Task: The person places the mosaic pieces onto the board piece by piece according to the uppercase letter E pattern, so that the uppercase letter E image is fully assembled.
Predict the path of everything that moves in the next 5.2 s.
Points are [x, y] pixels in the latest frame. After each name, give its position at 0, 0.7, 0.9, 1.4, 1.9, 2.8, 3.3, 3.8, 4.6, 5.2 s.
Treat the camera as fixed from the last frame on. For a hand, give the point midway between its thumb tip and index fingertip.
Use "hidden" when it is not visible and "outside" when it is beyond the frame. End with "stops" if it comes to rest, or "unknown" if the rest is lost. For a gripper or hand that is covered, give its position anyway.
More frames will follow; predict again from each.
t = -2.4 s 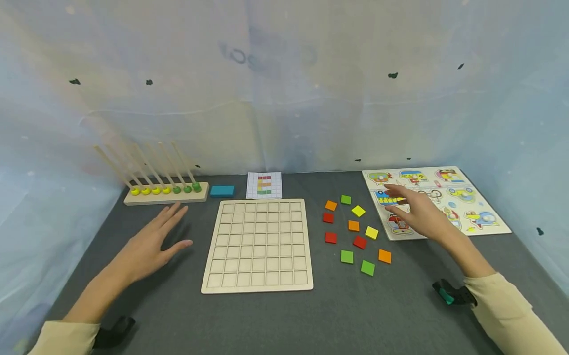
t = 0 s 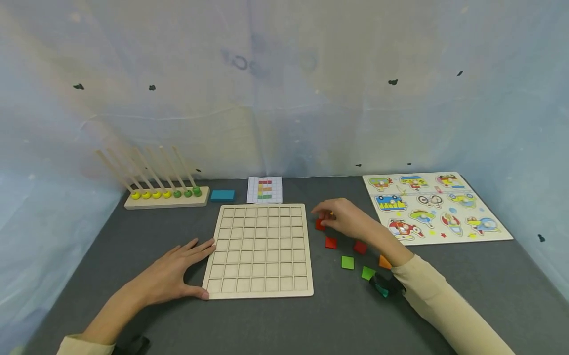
red square mosaic tile: [320, 225] [288, 217] [281, 215] [261, 217] [250, 222] stops
red square mosaic tile: [332, 243] [332, 243] [332, 243] [332, 243] [332, 243] [332, 243] [332, 243] [330, 243] [327, 239] [308, 226]
right hand: [313, 220] [281, 211] [274, 210] [253, 213] [240, 215] [267, 212] [304, 222] [323, 242] [317, 236] [300, 222]

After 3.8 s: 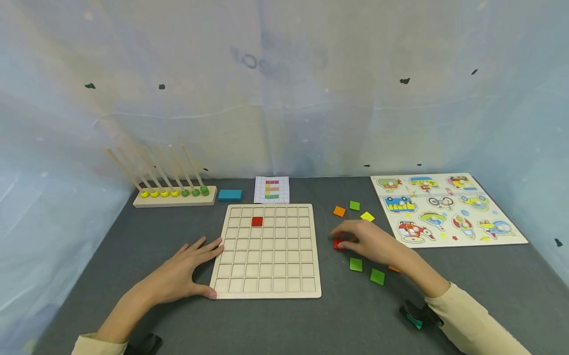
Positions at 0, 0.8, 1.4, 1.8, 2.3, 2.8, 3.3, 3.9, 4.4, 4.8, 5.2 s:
red square mosaic tile: [338, 245] [335, 240] [316, 226] [299, 225] [280, 219] [269, 221] stops
right hand: [331, 243] [324, 237] [307, 222] [290, 221] [272, 214] [258, 216] [260, 218] [289, 220] [332, 228] [354, 240] [362, 247]

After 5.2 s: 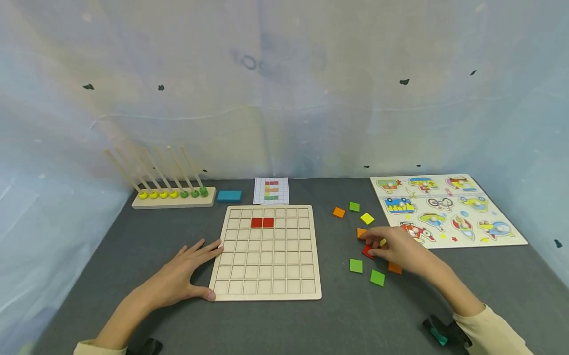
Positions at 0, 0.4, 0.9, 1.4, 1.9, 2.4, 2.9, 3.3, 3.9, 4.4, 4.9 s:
red square mosaic tile: [368, 251] [367, 252] [366, 252] [361, 248] [336, 236] [309, 229] [284, 220] stops
right hand: [362, 248] [359, 250] [359, 252] [351, 244] [326, 232] [298, 224] [274, 216] [269, 218] [286, 215] [339, 208] [361, 218]

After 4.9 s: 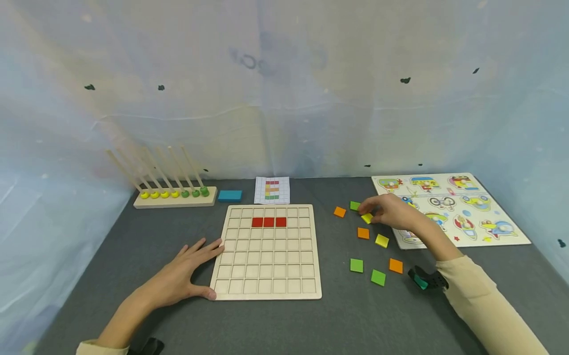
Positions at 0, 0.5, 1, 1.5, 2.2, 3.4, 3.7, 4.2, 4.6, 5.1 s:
yellow square mosaic tile: [367, 218] [369, 218] [366, 219] [346, 217] [321, 218] [264, 227] [255, 233] stops
right hand: [362, 217] [364, 217] [361, 212] [341, 211] [314, 212] [255, 222] [247, 227] [248, 230] [259, 224] [308, 208]

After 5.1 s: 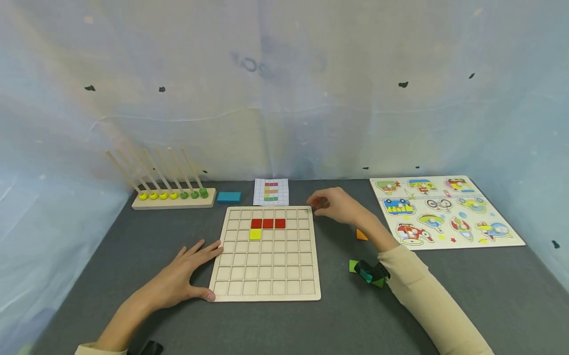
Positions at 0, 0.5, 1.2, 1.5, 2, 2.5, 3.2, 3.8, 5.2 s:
orange square mosaic tile: [338, 213] [338, 213] [335, 217] [334, 222] [325, 222] [303, 225] [262, 239] [254, 246] [254, 246]
right hand: [308, 210] [331, 211] [328, 217] [327, 218] [318, 220] [295, 219] [252, 235] [243, 241] [312, 232]

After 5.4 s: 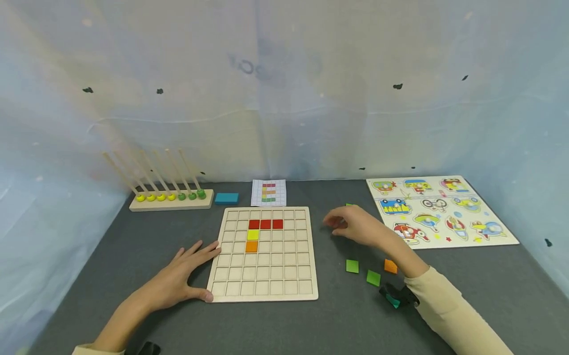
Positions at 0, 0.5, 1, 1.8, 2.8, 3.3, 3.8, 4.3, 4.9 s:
orange square mosaic tile: hidden [358, 235] [358, 237] [319, 233] [265, 244] stops
right hand: [325, 230] [349, 233] [348, 232] [306, 229] [251, 240] [252, 245] [265, 239] [310, 236] [362, 246]

